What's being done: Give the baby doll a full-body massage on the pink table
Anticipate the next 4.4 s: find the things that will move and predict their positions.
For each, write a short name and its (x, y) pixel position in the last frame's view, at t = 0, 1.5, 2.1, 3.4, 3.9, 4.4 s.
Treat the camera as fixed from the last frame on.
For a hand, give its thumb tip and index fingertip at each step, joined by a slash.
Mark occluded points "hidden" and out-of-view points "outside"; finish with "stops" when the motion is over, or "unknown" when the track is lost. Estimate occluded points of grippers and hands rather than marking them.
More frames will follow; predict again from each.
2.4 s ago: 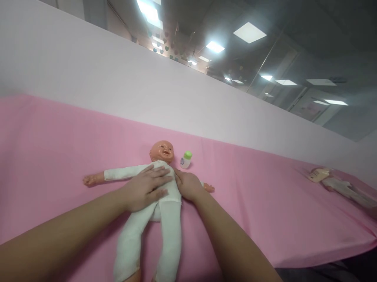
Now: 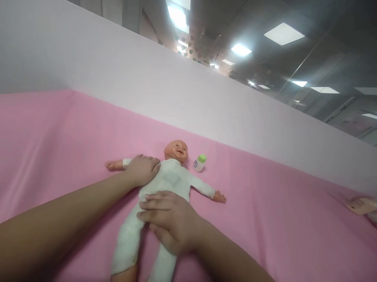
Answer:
left hand: (160, 165)/(160, 167) (134, 152)/(131, 144) (131, 150)/(131, 147) (134, 150)/(134, 146) (134, 147)/(132, 148) (132, 150)/(134, 144)
right hand: (155, 225)/(136, 216) (214, 175)/(215, 179) (218, 171)/(215, 172) (212, 178)/(210, 177) (211, 177)/(213, 175) (214, 177)/(215, 172)

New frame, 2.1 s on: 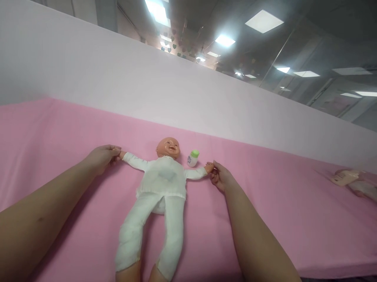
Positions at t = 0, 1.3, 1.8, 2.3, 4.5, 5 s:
right hand: (211, 163)/(209, 165) (206, 171)/(204, 171) (205, 170)/(206, 168) (208, 170)/(209, 165) (205, 170)/(207, 167) (208, 165)/(209, 170)

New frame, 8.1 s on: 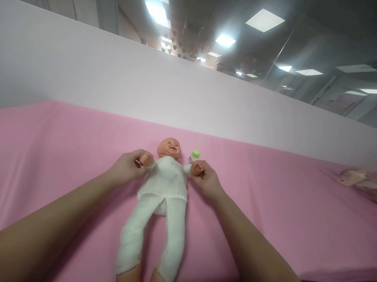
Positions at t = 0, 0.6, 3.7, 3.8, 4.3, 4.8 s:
left hand: (149, 168)/(151, 162) (144, 161)/(141, 159) (136, 153)/(134, 154) (140, 157)/(139, 154) (155, 184)/(161, 176) unknown
right hand: (191, 177)/(192, 165) (198, 167)/(200, 158) unknown

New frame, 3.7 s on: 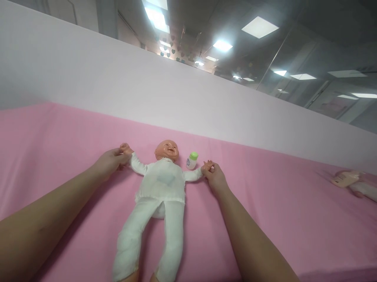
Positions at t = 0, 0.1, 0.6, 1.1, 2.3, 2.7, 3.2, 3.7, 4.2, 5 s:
left hand: (134, 156)/(132, 157) (138, 160)/(137, 157) (153, 187)/(159, 179) unknown

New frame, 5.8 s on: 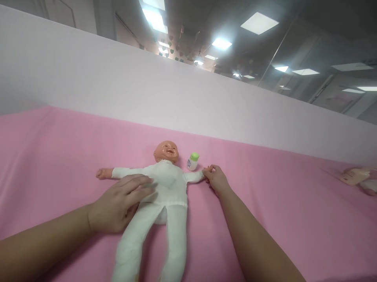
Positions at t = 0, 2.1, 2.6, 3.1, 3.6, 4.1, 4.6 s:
right hand: (202, 172)/(209, 166) (194, 170)/(198, 162) (188, 174)/(187, 166) (206, 168)/(212, 166) (191, 172)/(193, 164) (196, 168)/(199, 161) unknown

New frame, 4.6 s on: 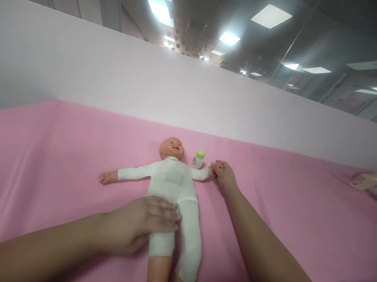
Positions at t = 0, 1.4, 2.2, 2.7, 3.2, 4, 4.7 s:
left hand: (157, 235)/(184, 233) (153, 226)/(180, 219) (151, 199)/(167, 188) (152, 225)/(177, 219) (155, 188)/(163, 173) (158, 232)/(181, 225) (156, 188)/(167, 180)

